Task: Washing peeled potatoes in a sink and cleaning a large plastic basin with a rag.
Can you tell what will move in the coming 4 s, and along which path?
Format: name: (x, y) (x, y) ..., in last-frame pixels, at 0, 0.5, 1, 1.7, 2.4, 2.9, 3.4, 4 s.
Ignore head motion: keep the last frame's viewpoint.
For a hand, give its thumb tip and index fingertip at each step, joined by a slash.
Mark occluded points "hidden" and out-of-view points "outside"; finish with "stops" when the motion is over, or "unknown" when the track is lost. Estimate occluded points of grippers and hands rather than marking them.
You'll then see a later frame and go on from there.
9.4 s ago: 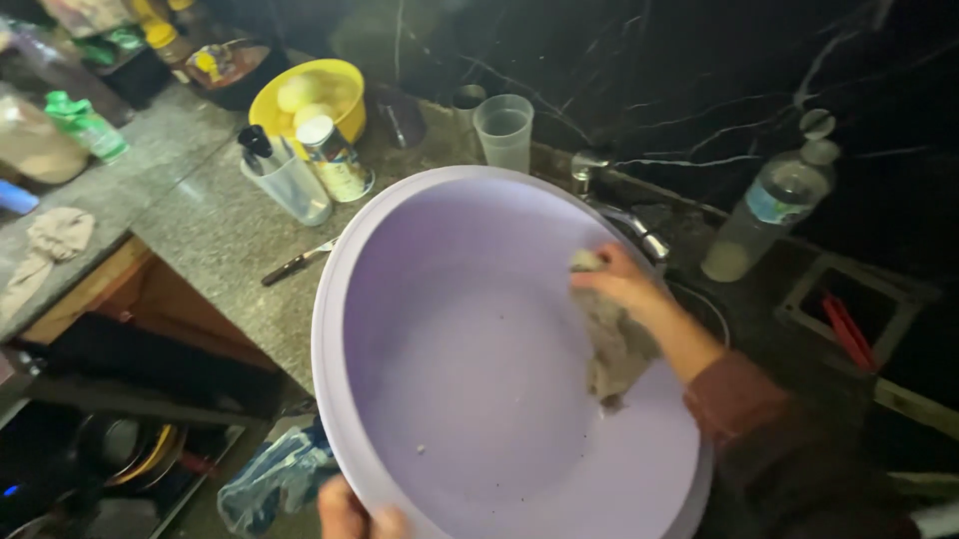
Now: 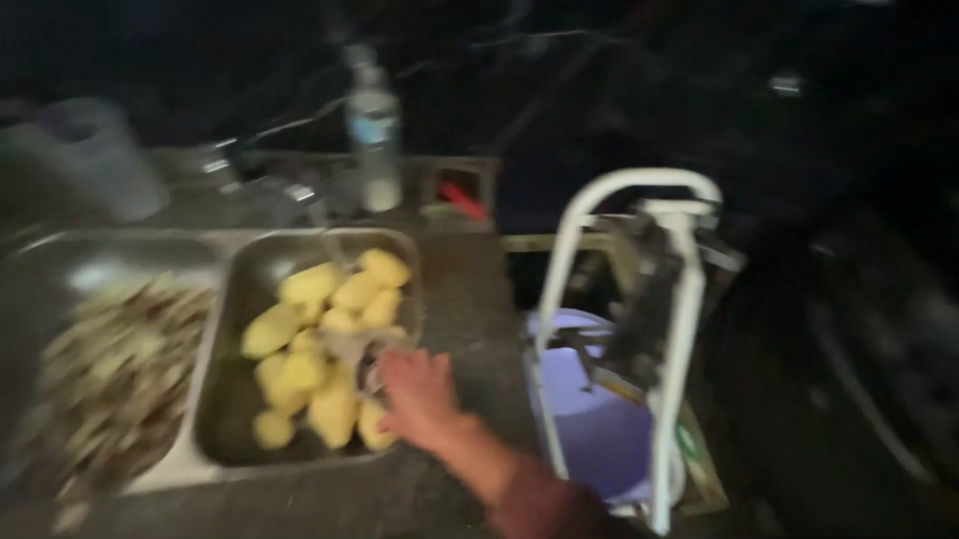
beige cloth rag: (360, 356) (349, 314) (339, 314) (328, 295) (317, 226) (292, 316) (304, 331) (285, 306)
right hand: (382, 430)/(385, 371) (375, 303)/(380, 299) (330, 254)/(340, 255) (377, 282)/(381, 269) (292, 185)/(280, 156) (297, 287)/(281, 296) (268, 352)/(289, 337) (304, 303)/(271, 302)

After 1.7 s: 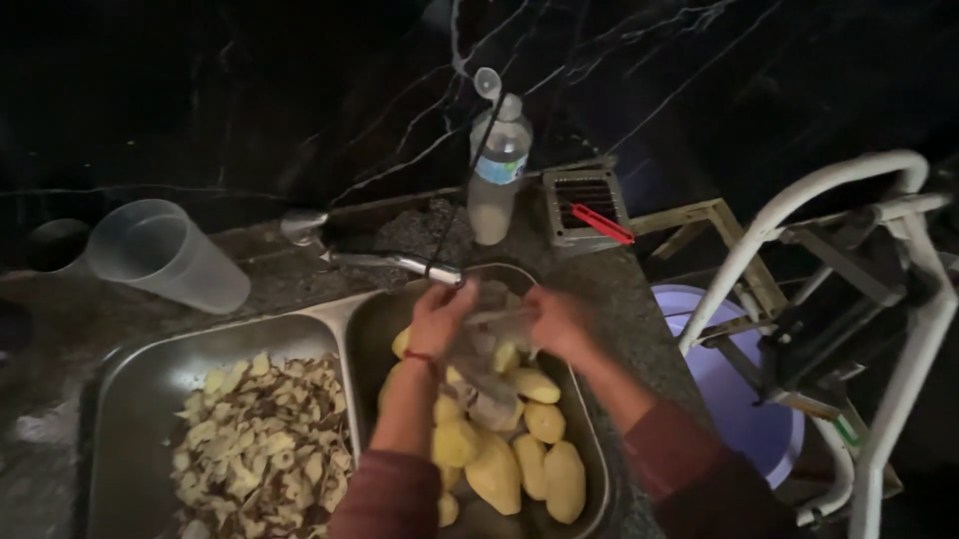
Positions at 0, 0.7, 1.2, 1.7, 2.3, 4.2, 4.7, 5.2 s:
beige cloth rag: (489, 347) (515, 292) (492, 392) (475, 393) (499, 390) hidden hidden hidden
square metal cutter grid: (584, 202) (584, 202) (584, 202) (584, 202) (584, 202) (584, 202) (595, 274) (605, 342)
red-handled utensil: (602, 223) (602, 223) (602, 223) (602, 223) (602, 223) (602, 223) (601, 287) (607, 374)
left hand: (470, 288)/(473, 287) (498, 323)/(467, 296) (501, 433)/(502, 380) (460, 363)/(462, 347) (452, 362)/(476, 328) unknown
right hand: (533, 323)/(532, 306) (554, 275)/(545, 246) (487, 358)/(459, 365) (462, 430)/(469, 405) (525, 386)/(485, 389) (564, 242)/(604, 176) (596, 313)/(621, 248) (628, 371)/(629, 342)

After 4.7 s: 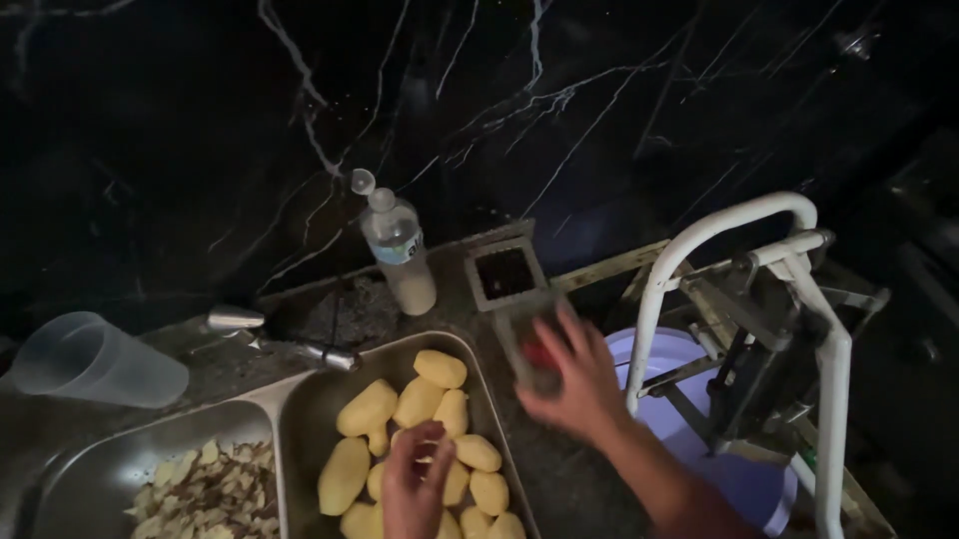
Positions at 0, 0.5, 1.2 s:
square metal cutter grid: (535, 341) (565, 405) (550, 356)
red-handled utensil: (539, 356) (568, 441) hidden
square metal cutter frame: (505, 273) (505, 273) (501, 251)
left hand: (457, 443)/(444, 426) (488, 284)/(470, 295) (479, 267)/(476, 273)
right hand: (521, 397)/(537, 326) (566, 452)/(566, 418) (532, 414)/(545, 355)

